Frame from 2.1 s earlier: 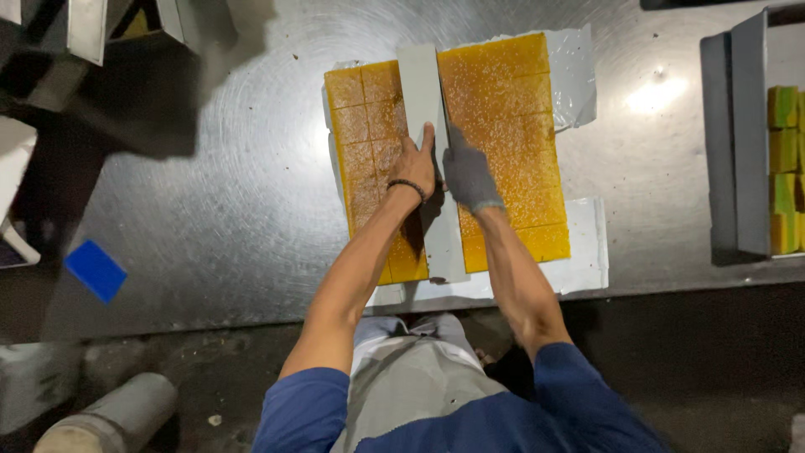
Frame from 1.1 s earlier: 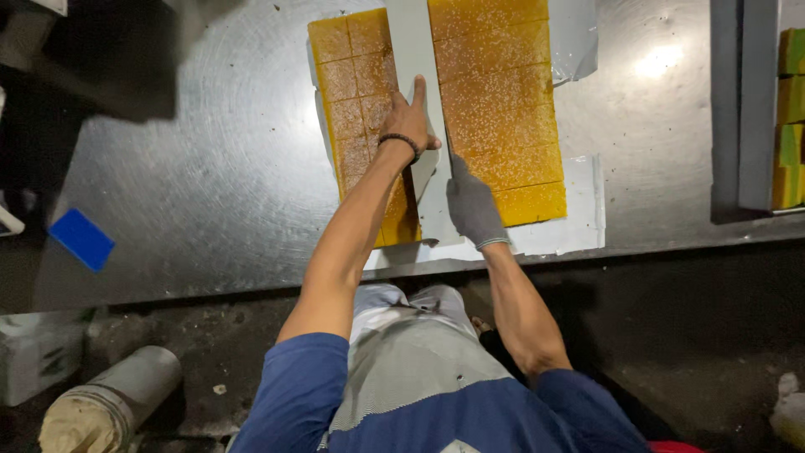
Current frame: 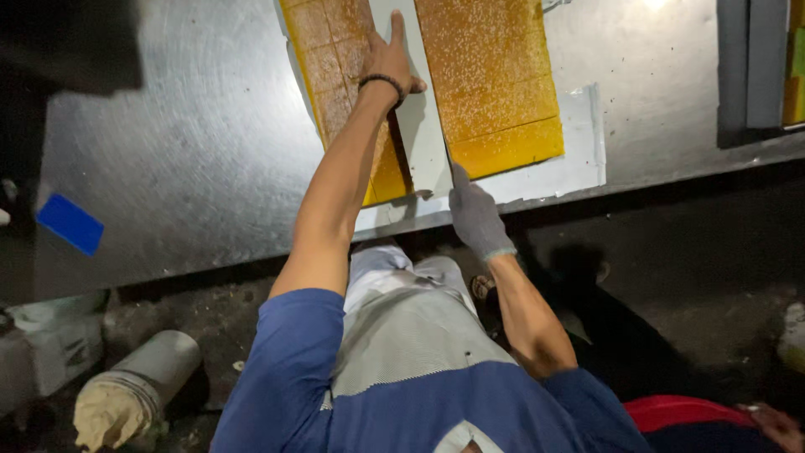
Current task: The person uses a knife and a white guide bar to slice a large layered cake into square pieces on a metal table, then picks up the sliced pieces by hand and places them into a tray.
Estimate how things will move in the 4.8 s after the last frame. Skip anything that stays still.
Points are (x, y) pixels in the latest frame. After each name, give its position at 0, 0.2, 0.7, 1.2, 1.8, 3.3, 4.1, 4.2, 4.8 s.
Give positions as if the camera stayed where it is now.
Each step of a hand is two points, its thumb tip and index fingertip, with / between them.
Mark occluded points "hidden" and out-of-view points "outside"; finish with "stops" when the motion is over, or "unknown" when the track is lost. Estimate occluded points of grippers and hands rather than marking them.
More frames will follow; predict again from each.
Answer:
white guide bar: (415, 91) (414, 93) (419, 99) (424, 94) (395, 51) (430, 77) (432, 76) (432, 67) (416, 38)
long knife: (449, 154) (456, 187) (467, 199) (482, 257) (469, 122) (492, 106) (483, 90) (490, 66) outside
left hand: (421, 89)/(394, 10) (422, 90)/(393, 10) (422, 85)/(398, 23) (431, 83)/(395, 5) (425, 65)/(377, 3) (450, 51)/outside (438, 61)/outside (439, 61)/outside (406, 46)/outside
right hand: (455, 199)/(457, 173) (462, 219)/(462, 194) (470, 237)/(474, 206) (489, 300)/(494, 273) (427, 185)/(440, 182) (447, 164)/(456, 166) (455, 153)/(469, 155) (476, 134)/(488, 113) (426, 1)/outside

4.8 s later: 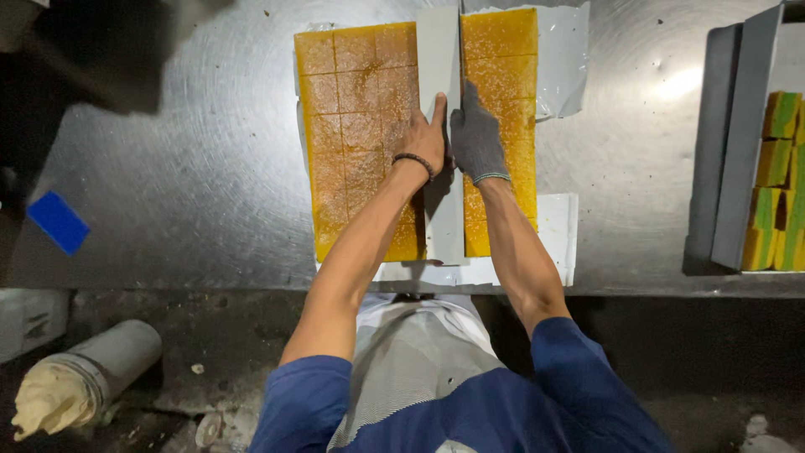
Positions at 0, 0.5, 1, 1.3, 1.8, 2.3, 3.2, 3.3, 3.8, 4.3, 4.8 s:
white guide bar: (443, 135) (447, 132) (448, 126) (449, 129) (452, 134) (451, 150) (443, 159) (448, 159) (443, 152) (460, 140) (484, 124)
long knife: (462, 63) (467, 78) (466, 73) (467, 95) (473, 164) (478, 189) (485, 248) (487, 261) (482, 304) (505, 196) (547, 190)
left hand: (432, 140)/(440, 94) (444, 144)/(445, 88) (453, 158)/(443, 89) (440, 142)/(446, 90) (457, 159)/(444, 85) (457, 151)/(444, 78) (456, 134)/(433, 110) (457, 134)/(434, 104) (453, 117)/(435, 118) (480, 130)/(447, 70) (510, 119)/(471, 62)
right hand: (457, 110)/(471, 77) (462, 121)/(473, 94) (464, 106)/(468, 87) (465, 133)/(471, 108) (473, 196)/(477, 165) (476, 221)/(481, 200) (484, 283)/(488, 260) (485, 294)/(491, 270) (480, 354)/(491, 325) (471, 243)/(482, 245) (491, 232)/(498, 235)

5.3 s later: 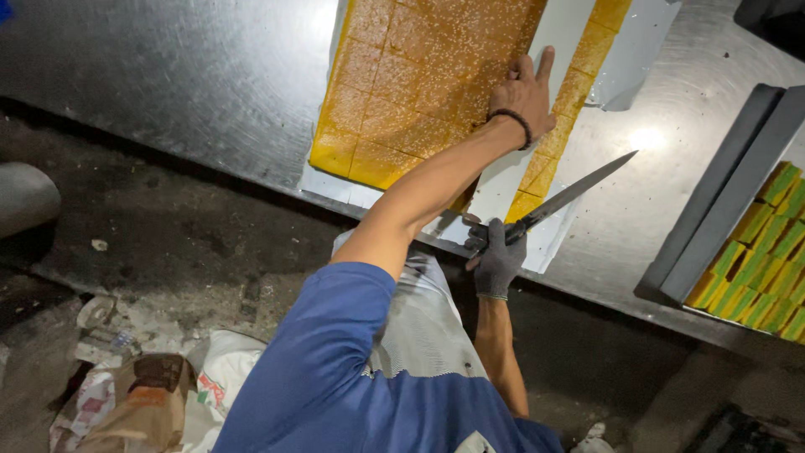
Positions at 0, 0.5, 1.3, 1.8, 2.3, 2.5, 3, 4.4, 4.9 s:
white guide bar: (535, 103) (526, 134) (512, 137) (502, 129) (531, 98) (533, 89) (527, 91) (503, 102) (501, 97)
long knife: (558, 201) (568, 201) (578, 182) (572, 96) (605, 61) (623, 44) (619, 44) (547, 58) (548, 53)
left hand: (552, 122)/(543, 47) (548, 113)/(554, 51) (521, 127)/(538, 58) (490, 125)/(518, 69) (521, 138)/(507, 59) (522, 137)/(511, 57) (518, 136)/(505, 58) (479, 110)/(516, 64) (488, 128)/(511, 59)
right hand: (497, 222)/(500, 228) (502, 223)/(503, 227) (525, 223)/(525, 224) (542, 133)/(571, 115) (541, 114)/(559, 102) (540, 115)/(557, 103) (535, 114)/(556, 103) (522, 95)/(551, 71) (524, 94)/(544, 71)

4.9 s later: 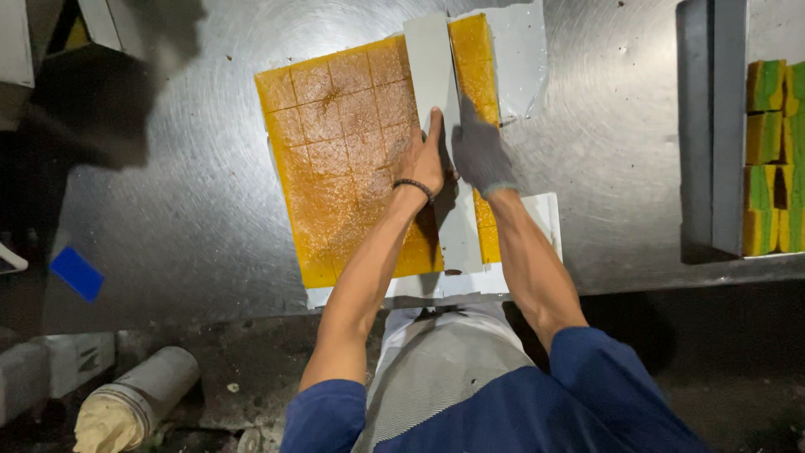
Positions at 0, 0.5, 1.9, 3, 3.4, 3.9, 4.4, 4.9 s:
white guide bar: (444, 141) (450, 140) (468, 192) (473, 198) (449, 198) (109, 319) (47, 258) (26, 401)
long knife: (460, 86) (465, 108) (487, 236) (503, 282) (564, 314) (238, 259) (149, 244) (149, 244)
left hand: (448, 171)/(433, 108) (445, 166)/(437, 107) (447, 160)/(427, 94) (453, 143)/(429, 115) (493, 141)/(456, 85) (225, 280)/(172, 261) (153, 264)/(109, 247) (201, 343)/(212, 343)
right hand: (459, 130)/(469, 99) (466, 145)/(472, 117) (485, 275)/(494, 244) (503, 334)/(511, 301) (544, 360)/(564, 336) (290, 296)/(260, 268) (220, 235)/(210, 212) outside

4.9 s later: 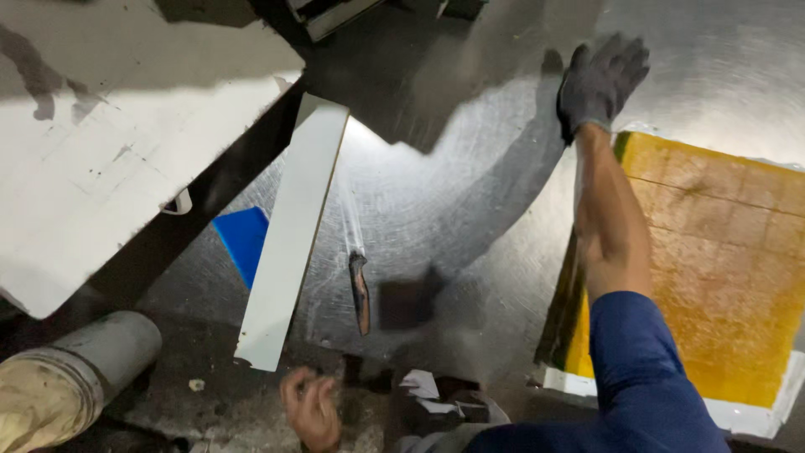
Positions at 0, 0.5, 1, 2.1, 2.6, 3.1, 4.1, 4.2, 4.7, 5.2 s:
left hand: (324, 375)/(327, 376) (308, 395)/(303, 393) outside outside outside outside (385, 432)/(373, 407) (408, 413)/(399, 390) (601, 428)/(619, 411) outside
right hand: (576, 51)/(614, 30) (425, 303)/(411, 286) (432, 258)/(429, 224) (382, 394)/(372, 354) outside/(399, 416) (414, 379)/(436, 345) (788, 394)/(795, 370) (785, 364)/(800, 338) outside outside

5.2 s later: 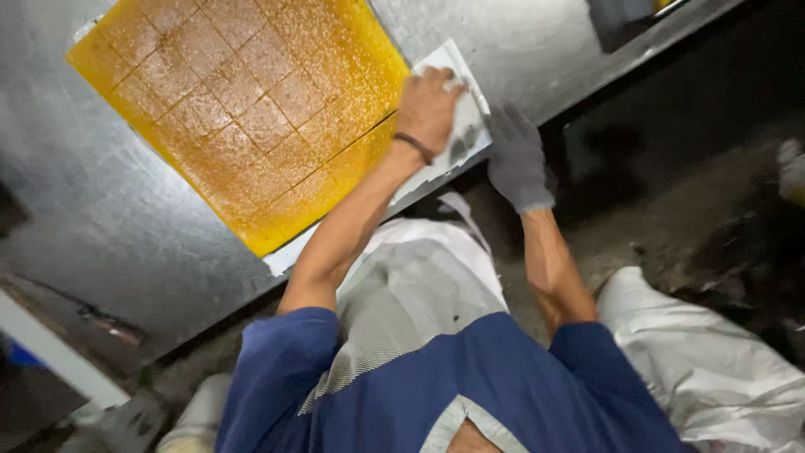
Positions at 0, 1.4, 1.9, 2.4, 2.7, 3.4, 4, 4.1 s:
metal tray of cake pieces: (657, 8) (657, 8) (657, 8) (657, 8) (657, 8) outside outside outside
left hand: (445, 108)/(460, 93) (499, 204)/(502, 161) (462, 194)/(483, 163) (382, 190)/(378, 161) (334, 217)/(329, 198) (310, 230)/(291, 211) (301, 233)/(281, 214) (300, 235)/(279, 216)
right hand: (502, 149)/(488, 119) (495, 102)/(501, 67) outside outside (581, 144)/(602, 144) outside outside/(559, 11) (510, 5)/(518, 21)

